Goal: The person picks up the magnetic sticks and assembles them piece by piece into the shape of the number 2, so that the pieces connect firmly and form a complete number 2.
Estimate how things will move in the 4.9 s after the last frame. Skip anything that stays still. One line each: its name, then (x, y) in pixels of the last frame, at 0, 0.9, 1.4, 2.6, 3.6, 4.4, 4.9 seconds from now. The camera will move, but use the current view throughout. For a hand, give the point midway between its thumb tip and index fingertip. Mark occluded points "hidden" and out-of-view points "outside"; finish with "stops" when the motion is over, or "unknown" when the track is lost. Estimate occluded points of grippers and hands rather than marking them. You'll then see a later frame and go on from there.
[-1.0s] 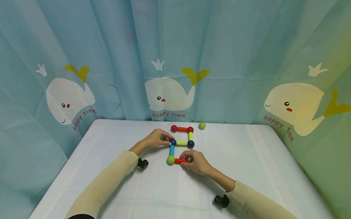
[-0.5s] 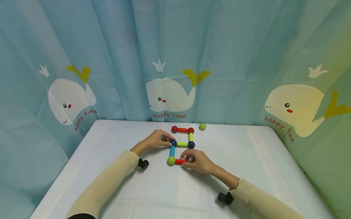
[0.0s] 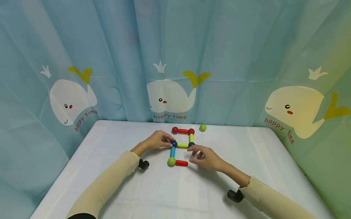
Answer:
green magnetic ball: (203, 128) (203, 128) (203, 128) (203, 128) (203, 130) (206, 137) (204, 147)
right hand: (196, 156) (212, 134) (212, 124) (210, 127) (210, 129) (213, 138) (211, 148)

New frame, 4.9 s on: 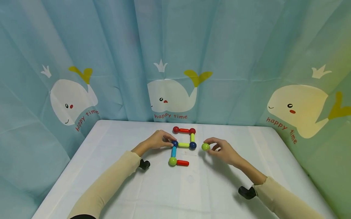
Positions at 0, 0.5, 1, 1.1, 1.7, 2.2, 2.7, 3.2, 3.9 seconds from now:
green magnetic ball: (206, 147) (199, 156) (195, 162) stops
left hand: (182, 144) (182, 143) (182, 143) (182, 143) (182, 141) (184, 141) (190, 157) (191, 164) (190, 163)
right hand: (212, 148) (206, 157) (202, 162) stops

